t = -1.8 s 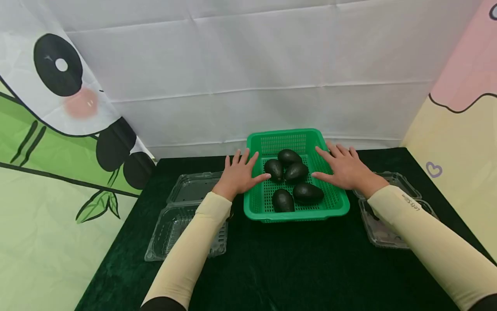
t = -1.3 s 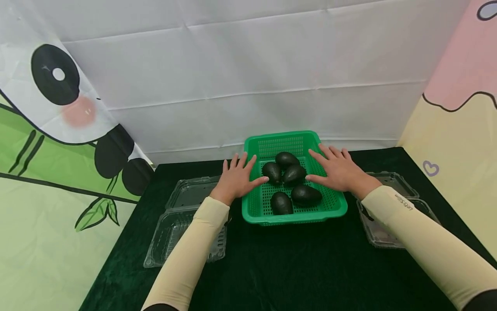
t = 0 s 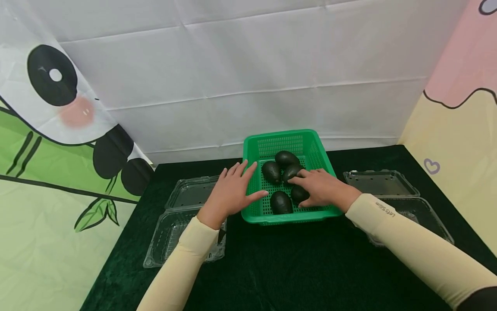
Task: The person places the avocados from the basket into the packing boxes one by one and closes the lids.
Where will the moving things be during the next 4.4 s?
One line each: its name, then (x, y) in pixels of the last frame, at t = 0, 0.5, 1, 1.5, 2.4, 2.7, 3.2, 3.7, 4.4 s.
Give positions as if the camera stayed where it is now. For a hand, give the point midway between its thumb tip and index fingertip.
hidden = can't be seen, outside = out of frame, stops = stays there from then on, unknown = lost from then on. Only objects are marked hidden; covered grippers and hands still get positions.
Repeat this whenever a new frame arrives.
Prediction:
large dark avocado: (301, 195) (301, 196) (302, 196) (302, 187) (319, 168) (331, 167) (355, 171) (370, 182) (379, 196)
right hand: (286, 193) (289, 196) (292, 197) (292, 190) (308, 170) (319, 168) (340, 172) (357, 182) (364, 196)

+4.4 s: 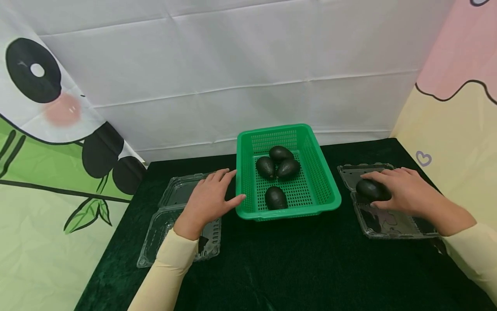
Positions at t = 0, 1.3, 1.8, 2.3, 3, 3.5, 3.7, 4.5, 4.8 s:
large dark avocado: (373, 190) (375, 207) (375, 209) (376, 214) (379, 218) stops
right hand: (358, 191) (361, 207) (362, 206) (361, 205) (360, 198) (354, 186) (347, 175) (301, 163) (292, 163)

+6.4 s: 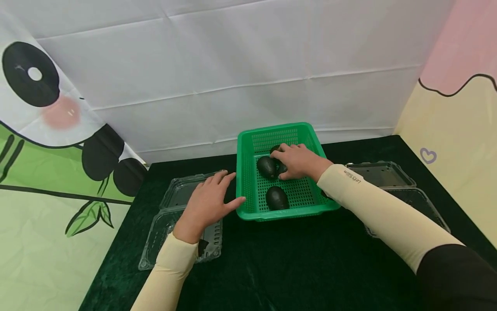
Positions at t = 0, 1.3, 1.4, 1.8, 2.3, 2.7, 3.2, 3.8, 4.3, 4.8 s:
dark oval avocado: (283, 169) (284, 172) (284, 173) (284, 174) (284, 174) (284, 174) (283, 169) (284, 162) (306, 154) (334, 156)
right hand: (268, 167) (276, 172) (276, 172) (275, 170) (276, 171) (276, 170) (276, 166) (277, 160) (297, 154) (324, 156)

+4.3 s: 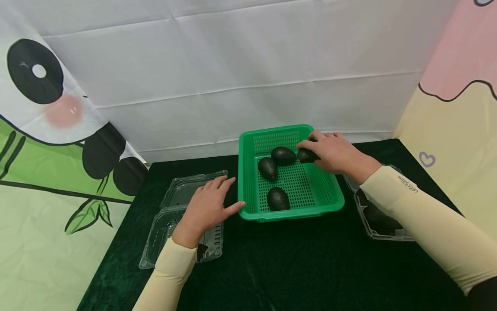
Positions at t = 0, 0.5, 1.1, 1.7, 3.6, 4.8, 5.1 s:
dark oval avocado: (308, 155) (336, 157) (378, 165) (401, 176) (402, 204) stops
right hand: (299, 156) (326, 157) (366, 166) (390, 176) (388, 204) (389, 204) (388, 200)

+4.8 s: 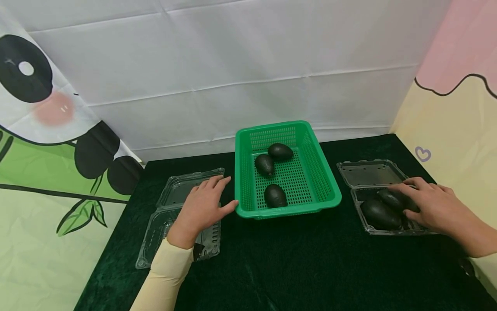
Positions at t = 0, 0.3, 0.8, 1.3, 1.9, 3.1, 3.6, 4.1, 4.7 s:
right hand: (385, 200) (385, 196) (386, 179) (385, 161) (376, 147) unknown

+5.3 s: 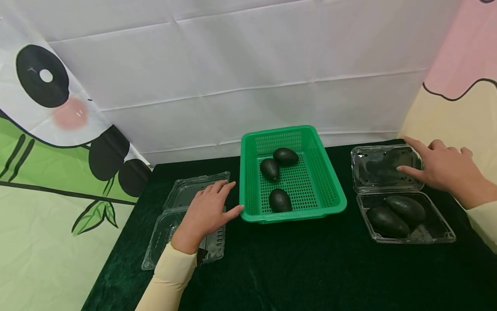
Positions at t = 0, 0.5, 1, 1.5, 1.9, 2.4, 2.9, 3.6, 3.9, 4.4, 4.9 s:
clear plastic clamshell box: (399, 197) (401, 198) (402, 202) (404, 210) (405, 213) stops
right hand: (395, 152) (405, 158) (421, 165) (436, 181) (443, 201) (442, 224) (438, 229) (439, 222) (440, 220) (442, 221) (448, 223)

